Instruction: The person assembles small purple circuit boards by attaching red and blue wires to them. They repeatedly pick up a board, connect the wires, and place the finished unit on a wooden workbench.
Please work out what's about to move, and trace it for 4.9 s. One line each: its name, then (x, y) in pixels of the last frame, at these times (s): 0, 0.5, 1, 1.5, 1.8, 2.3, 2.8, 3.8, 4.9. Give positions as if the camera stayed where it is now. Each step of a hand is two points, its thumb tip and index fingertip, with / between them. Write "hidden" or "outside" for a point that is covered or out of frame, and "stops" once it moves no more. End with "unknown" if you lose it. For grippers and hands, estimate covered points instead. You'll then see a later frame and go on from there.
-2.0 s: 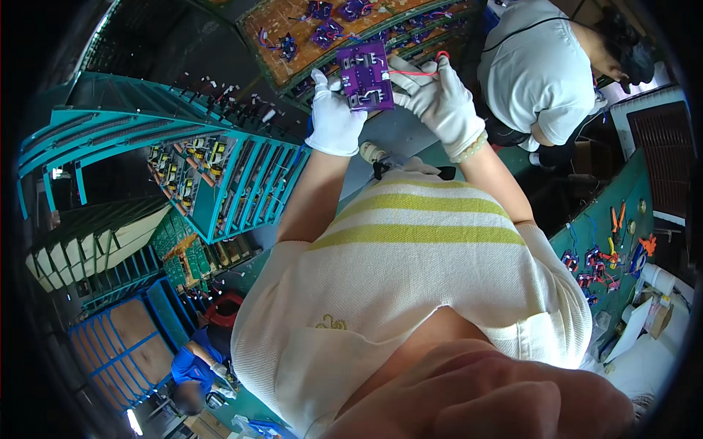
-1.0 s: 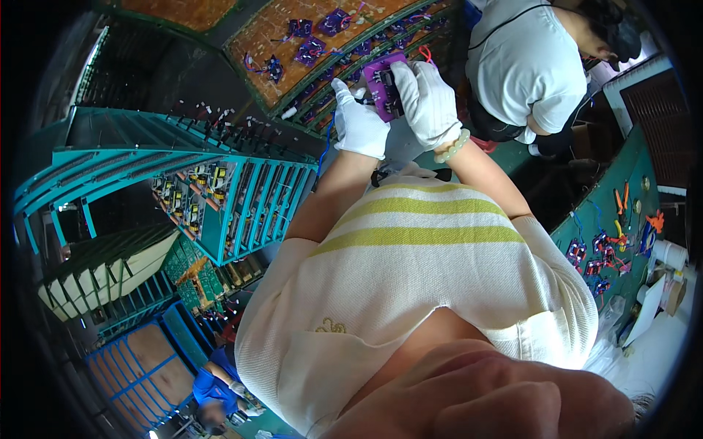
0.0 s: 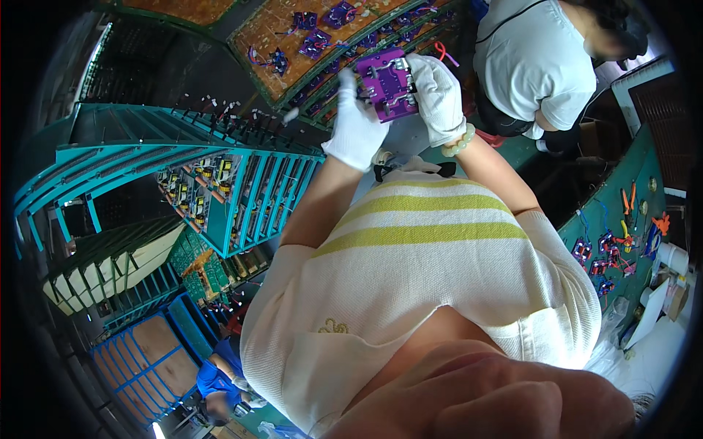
purple circuit board with wires: (387, 85) (401, 80) (407, 75) (415, 69) (423, 65) (395, 62) (360, 69) (419, 113) (573, 192)
left hand: (352, 80)/(387, 79) (378, 54)/(385, 67) (366, 52)/(387, 66) (371, 44)/(390, 50) (382, 41)/(400, 42) (363, 40)/(390, 42) (382, 61)/(404, 47) (416, 103)/(427, 115) (461, 105)/(467, 129)
right hand: (421, 67)/(407, 62) (424, 69)/(417, 65) (438, 55)/(421, 50) (442, 59)/(430, 46) (453, 55)/(441, 41) (460, 63)/(475, 40) (440, 88)/(444, 56) (458, 50)/(441, 64) (582, 175)/(571, 173)

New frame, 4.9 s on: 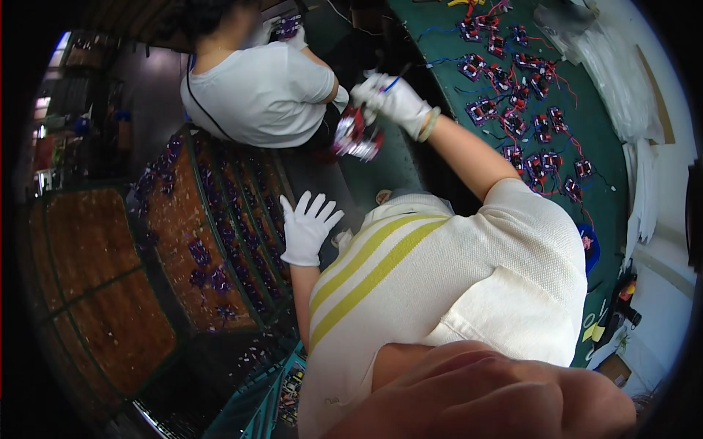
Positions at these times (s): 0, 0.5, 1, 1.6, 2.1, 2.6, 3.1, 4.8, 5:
purple circuit board with wires: (356, 134) (426, 12) (426, 32) (426, 32) (426, 32) (426, 32) hidden hidden hidden
purple circuit board with wires: (219, 280) (219, 280) (219, 280) (222, 269) (224, 300) (274, 302) (307, 286) (315, 357) (302, 353)
left hand: (282, 202)/(311, 192) (317, 264)/(314, 257) (277, 284)/(280, 277) (230, 271)/(220, 277) (234, 304)/(211, 306) (269, 310)/(266, 293) (299, 286)/(283, 271) (297, 365)/(303, 359) (304, 352)/(311, 358)
right hand: (357, 92)/(358, 100) (442, 3)/(436, 3) (451, 33)/(447, 25) (334, 190)/(325, 189) (234, 275)/(239, 291) (250, 275)/(237, 286) (268, 312)/(223, 293) (295, 349)/(293, 352) (281, 332)/(291, 333)

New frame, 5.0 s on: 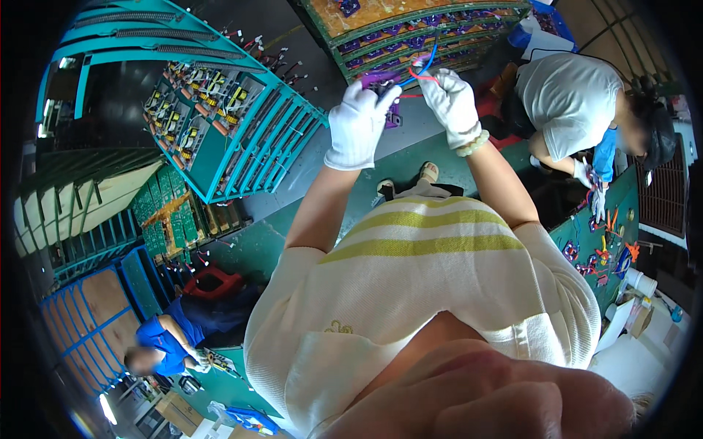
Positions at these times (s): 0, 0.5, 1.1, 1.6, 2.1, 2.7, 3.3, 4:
purple circuit board with wires: (382, 99) (377, 89) (416, 106) (458, 84) (479, 92) (469, 67) (482, 67) (504, 66)
left hand: (400, 103)/(384, 110) (338, 73)/(358, 77) (414, 60)/(424, 70) (447, 68)/(456, 54) (465, 70)/(461, 69) (456, 30)/(446, 44) (457, 20)/(464, 42) (503, 66)/(490, 69)
right hand: (430, 77)/(427, 90) (460, 45)/(444, 84) (423, 40)/(408, 48) (487, 30)/(471, 35) (508, 37)/(495, 38) (466, 51)/(477, 57) (499, 60)/(488, 53) (522, 64)/(518, 60)

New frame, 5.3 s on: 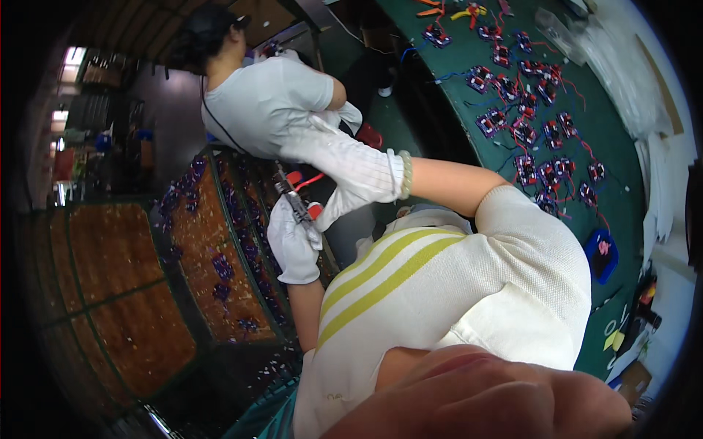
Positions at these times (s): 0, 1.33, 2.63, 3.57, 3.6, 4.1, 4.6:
purple circuit board with wires: (297, 200) (481, 47) hidden hidden hidden hidden hidden
purple circuit board with wires: (248, 325) (248, 325) (237, 306) (279, 270) (280, 270) (263, 255) (276, 276)
left hand: (280, 208)/(287, 194) (297, 288)/(297, 280) (221, 330)/(219, 324) (230, 302)/(252, 281) (229, 301)/(251, 281) (230, 289)/(250, 272) (246, 280)/(259, 292)
right hand: (326, 214)/(299, 163) (464, 33)/(481, 33) (233, 315)/(220, 312) (257, 269)/(263, 290) (258, 270)/(258, 283) (274, 270)/(268, 274) (258, 284)/(238, 278)

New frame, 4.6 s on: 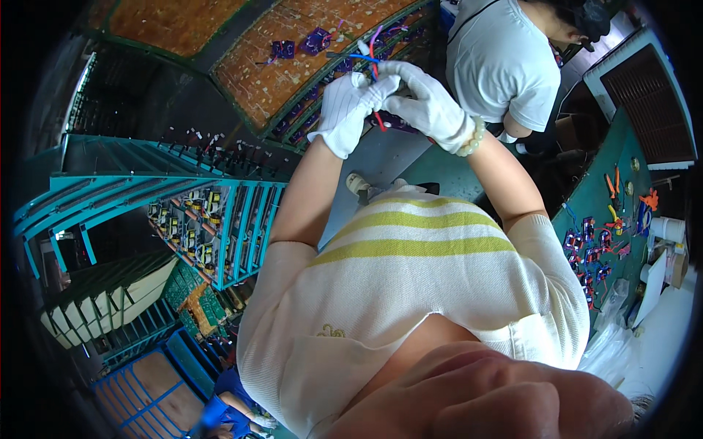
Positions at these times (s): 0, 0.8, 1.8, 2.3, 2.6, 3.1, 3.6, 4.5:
purple circuit board with wires: (395, 114) (372, 140) (365, 125) (346, 97) (333, 110) (361, 112) (375, 119) (352, 98)
left hand: (391, 83)/(373, 100) (367, 101)/(357, 100) (341, 89)/(340, 83) (269, 98)/(273, 94) (244, 99)/(257, 98) (313, 98)/(330, 91) (367, 128)/(345, 48) (317, 75)/(358, 82)
right hand: (391, 99)/(389, 73) (378, 109)/(380, 102) (376, 95)/(385, 93) (420, 70)/(414, 68) (337, 114)/(355, 68) (355, 66)/(373, 66) (368, 78)/(365, 83) (388, 72)/(391, 72)

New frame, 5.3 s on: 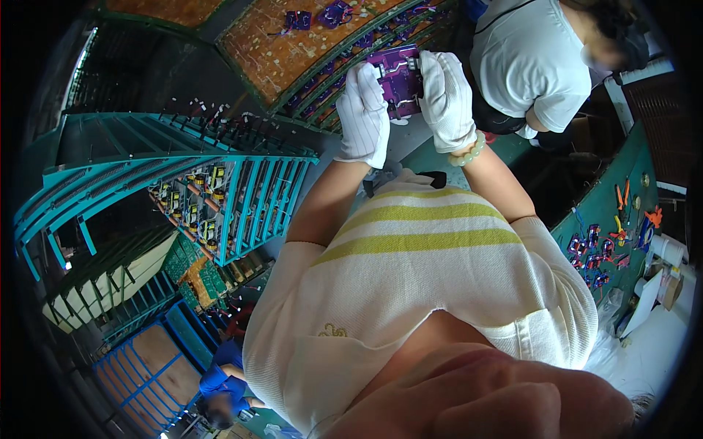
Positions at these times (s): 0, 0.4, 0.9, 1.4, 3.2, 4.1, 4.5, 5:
purple circuit board with wires: (397, 82) (395, 88) (372, 75) (399, 79) (604, 220) hidden hidden hidden
purple circuit board with wires: (298, 21) (298, 21) (298, 21) (298, 21) (298, 21) outside (303, 90) (368, 64)
left hand: (369, 68)/(369, 66) (355, 77)/(365, 74) (362, 77)/(359, 73) (386, 89)/(392, 77) (342, 94)/(357, 101) (269, 17)/(276, 15) (252, 52)/(262, 50) (306, 66)/(314, 70)
right hand: (427, 72)/(427, 56) (417, 89)/(414, 58) (398, 84)/(398, 80) (433, 81)/(423, 76) (607, 208)/(611, 217) (436, 66)/(399, 79) (336, 42)/(289, 81) (391, 98)/(376, 98)

